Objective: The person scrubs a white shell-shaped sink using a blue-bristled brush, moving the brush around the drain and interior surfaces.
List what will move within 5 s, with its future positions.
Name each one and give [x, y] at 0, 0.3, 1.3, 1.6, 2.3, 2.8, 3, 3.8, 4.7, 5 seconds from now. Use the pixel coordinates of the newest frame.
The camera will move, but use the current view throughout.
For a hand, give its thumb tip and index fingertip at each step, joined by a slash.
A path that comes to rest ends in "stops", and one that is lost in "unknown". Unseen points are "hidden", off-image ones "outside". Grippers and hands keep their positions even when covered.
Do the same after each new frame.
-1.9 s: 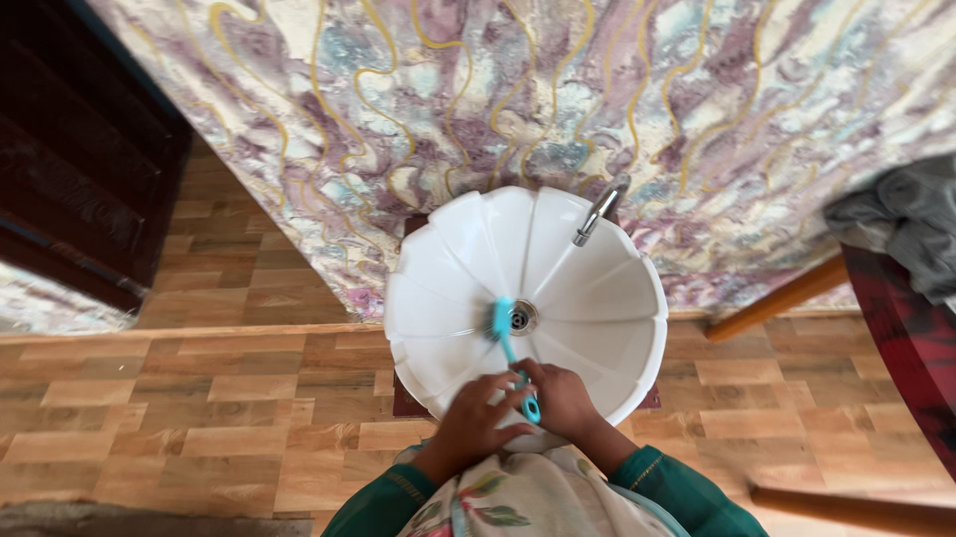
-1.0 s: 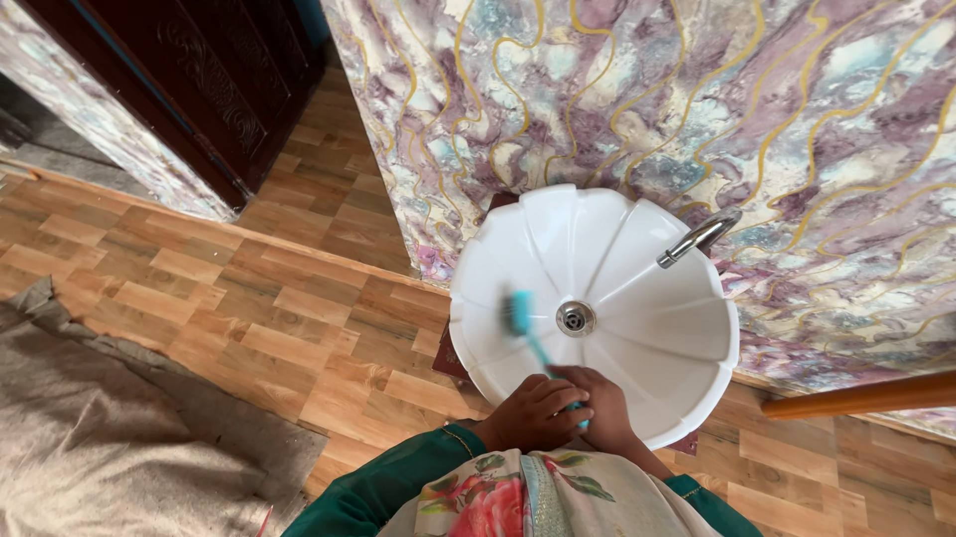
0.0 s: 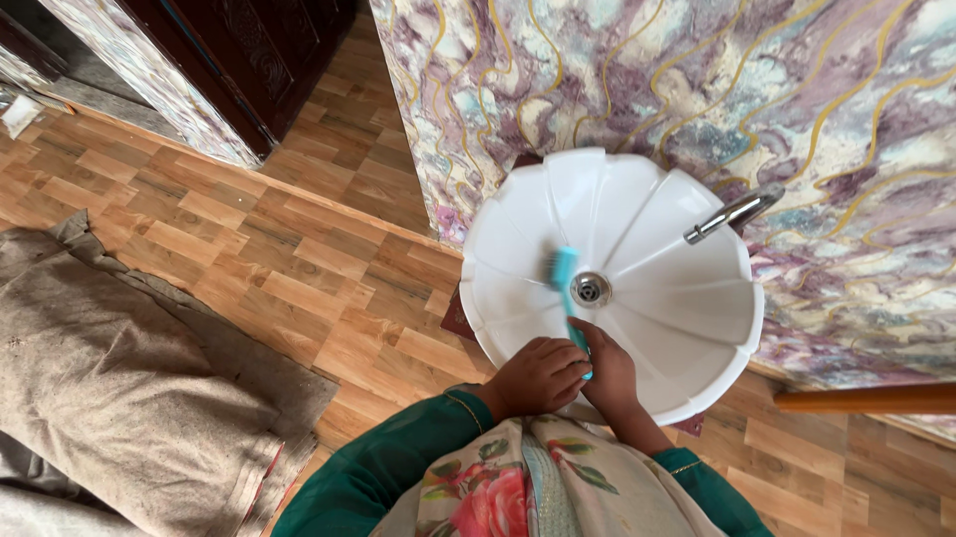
turquoise scrub brush: [571, 313] [547, 308] [534, 298] [526, 297] [535, 299] [573, 303] [526, 298] [565, 309] [563, 298] [571, 302]
left hand: [582, 387]/[587, 373] [579, 382]/[585, 372] [570, 385]/[564, 374] [567, 385]/[567, 376] [567, 384]/[558, 376] [559, 390]/[569, 378] [561, 394]/[568, 381] [566, 388]/[560, 381] [562, 383]/[566, 377] [563, 386]/[569, 378]
right hand: [572, 366]/[564, 322] [560, 364]/[554, 320] [548, 363]/[546, 315] [541, 367]/[536, 329] [543, 366]/[542, 329] [559, 353]/[564, 314] [541, 371]/[534, 331] [554, 361]/[557, 326] [555, 355]/[554, 316] [561, 351]/[560, 315]

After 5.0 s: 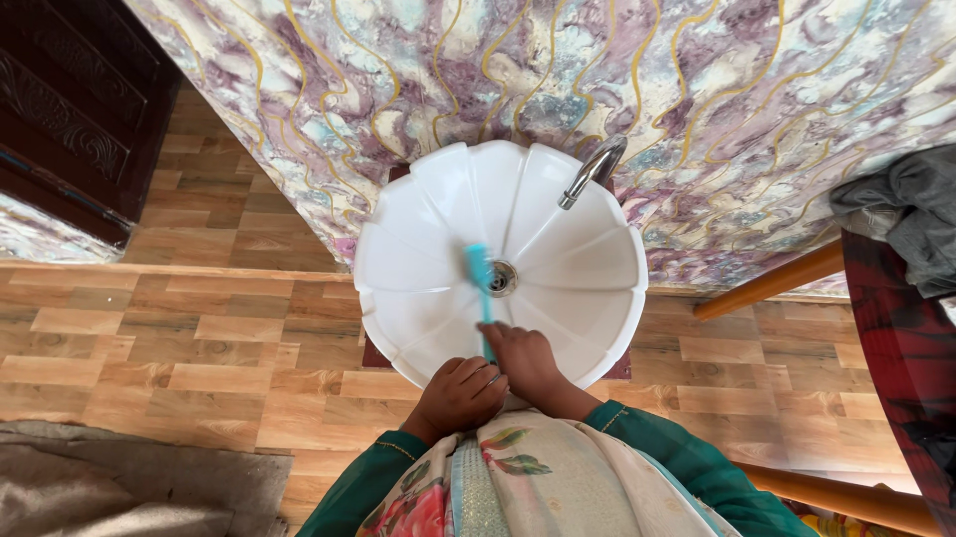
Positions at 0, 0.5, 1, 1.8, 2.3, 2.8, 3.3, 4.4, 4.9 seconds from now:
turquoise scrub brush: [485, 306] [449, 316] [474, 314] [468, 314] [445, 313] [489, 293] [479, 301] [454, 305] [467, 295]
left hand: [502, 388]/[503, 380] [503, 389]/[508, 383] [499, 390]/[508, 381] [486, 389]/[499, 380] [497, 390]/[508, 382] [494, 372]/[505, 357] [492, 370]/[503, 359] [491, 367]/[503, 356] [492, 368]/[492, 369]
right hand: [492, 355]/[480, 322] [491, 379]/[469, 341] [493, 359]/[478, 326] [479, 367]/[471, 327] [480, 366]/[463, 333] [500, 352]/[493, 307] [505, 326]/[495, 323] [494, 323]/[477, 317] [495, 320]/[483, 306]

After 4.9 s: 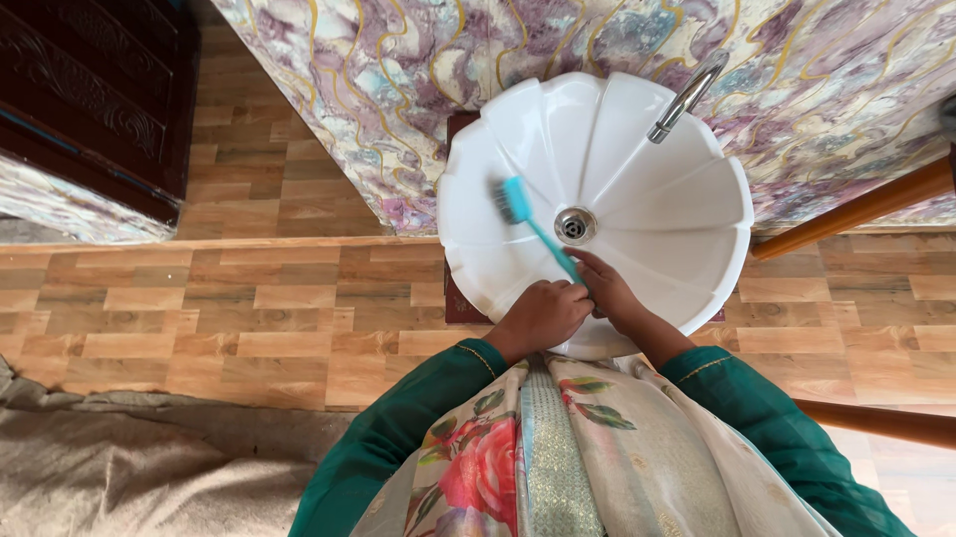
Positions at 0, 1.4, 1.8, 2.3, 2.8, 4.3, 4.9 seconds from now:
turquoise scrub brush: [547, 240] [552, 259] [547, 258] [548, 252] [559, 250] [544, 238] [530, 283]
left hand: [583, 312]/[583, 313] [587, 318]/[598, 307] [591, 311]/[601, 300] [585, 308]/[598, 292] [583, 312]/[591, 296] [568, 293]/[577, 274] [593, 344]/[601, 331]
right hand: [579, 264]/[562, 251] [587, 279]/[562, 264] [589, 275]/[563, 262] [571, 298]/[563, 262] [565, 290]/[563, 270] [555, 274]/[548, 249] [565, 331]/[555, 299]

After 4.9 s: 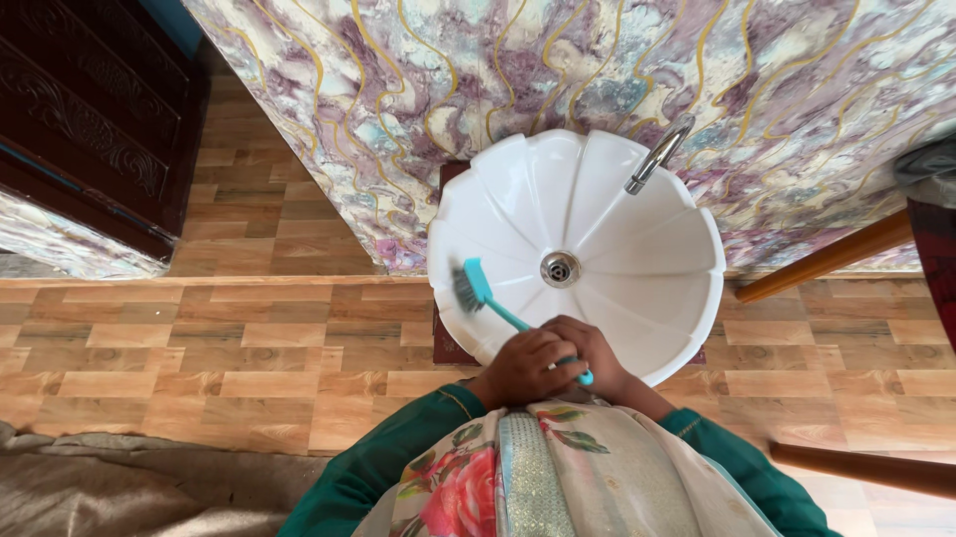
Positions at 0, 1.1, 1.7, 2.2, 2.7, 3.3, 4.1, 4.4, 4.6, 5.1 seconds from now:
turquoise scrub brush: [515, 321] [546, 321] [580, 308] [595, 318] [582, 331] [617, 293] [601, 275] [584, 277] [616, 262] [603, 258]
left hand: [576, 381]/[583, 367] [588, 417]/[612, 415] [570, 490]/[623, 433] [594, 443]/[635, 414] [652, 378]/[650, 358] [608, 383]/[620, 362] [602, 371]/[626, 340] [602, 373]/[627, 339] [596, 361]/[627, 333] [596, 352]/[623, 332]
right hand: [549, 368]/[539, 336] [573, 348]/[554, 325] [612, 327]/[589, 313] [635, 339]/[602, 312] [616, 358]/[590, 332] [614, 341]/[606, 310] [612, 321]/[597, 293] [605, 318]/[586, 294] [618, 304]/[605, 276] [616, 316]/[599, 281]

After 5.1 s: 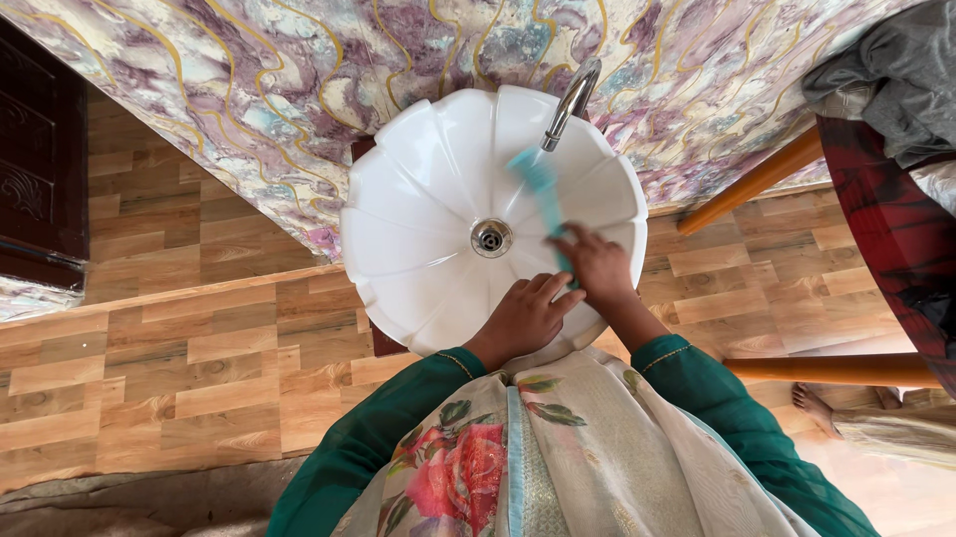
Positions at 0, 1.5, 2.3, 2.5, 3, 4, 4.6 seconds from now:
turquoise scrub brush: [551, 219] [524, 256] [525, 249] [519, 199] [500, 214] [485, 290] [469, 282]
left hand: [558, 314]/[581, 290] [565, 323]/[580, 308] [564, 333]/[570, 329] [551, 318]/[554, 290] [542, 314]/[542, 289] [541, 356]/[546, 348] [542, 344]/[538, 330]
right hand: [573, 274]/[551, 243] [557, 293]/[531, 271] [550, 295]/[529, 264] [543, 255]/[520, 224] [524, 252]/[506, 221] [525, 326]/[499, 299] [504, 317]/[486, 291]

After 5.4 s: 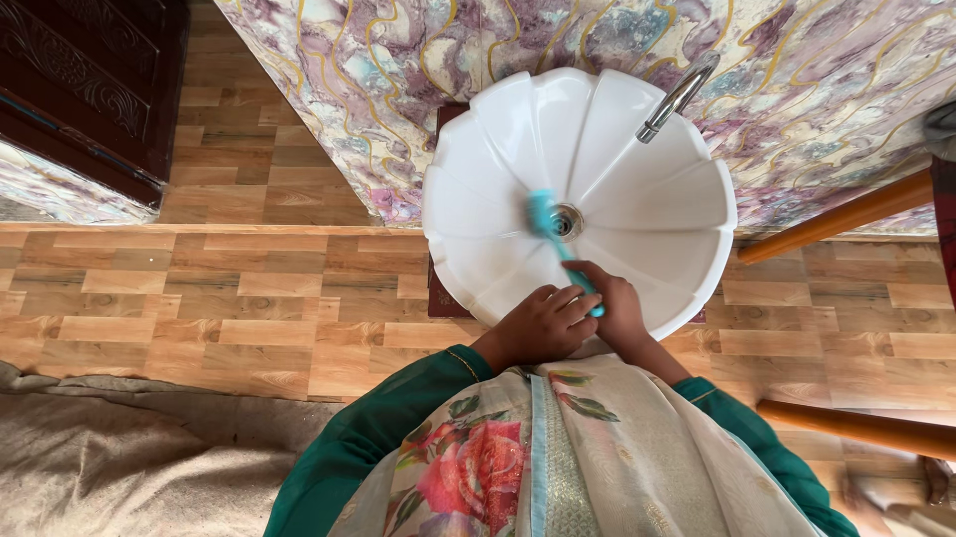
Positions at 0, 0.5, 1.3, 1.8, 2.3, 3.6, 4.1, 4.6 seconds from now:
turquoise scrub brush: [565, 257] [579, 272] [561, 286] [552, 296] [542, 284] [556, 269] [566, 262] [544, 270]
left hand: [589, 331]/[590, 321] [616, 345]/[627, 330] [617, 352]/[615, 344] [632, 341]/[635, 335] [608, 339]/[617, 331] [613, 339]/[619, 327] [614, 340]/[624, 326] [614, 331]/[628, 311]
right hand: [578, 305]/[568, 270] [608, 308]/[588, 281] [600, 323]/[574, 296] [602, 310]/[577, 295] [587, 310]/[568, 287] [587, 312]/[568, 282] [579, 296]/[571, 270] [574, 302]/[565, 277]

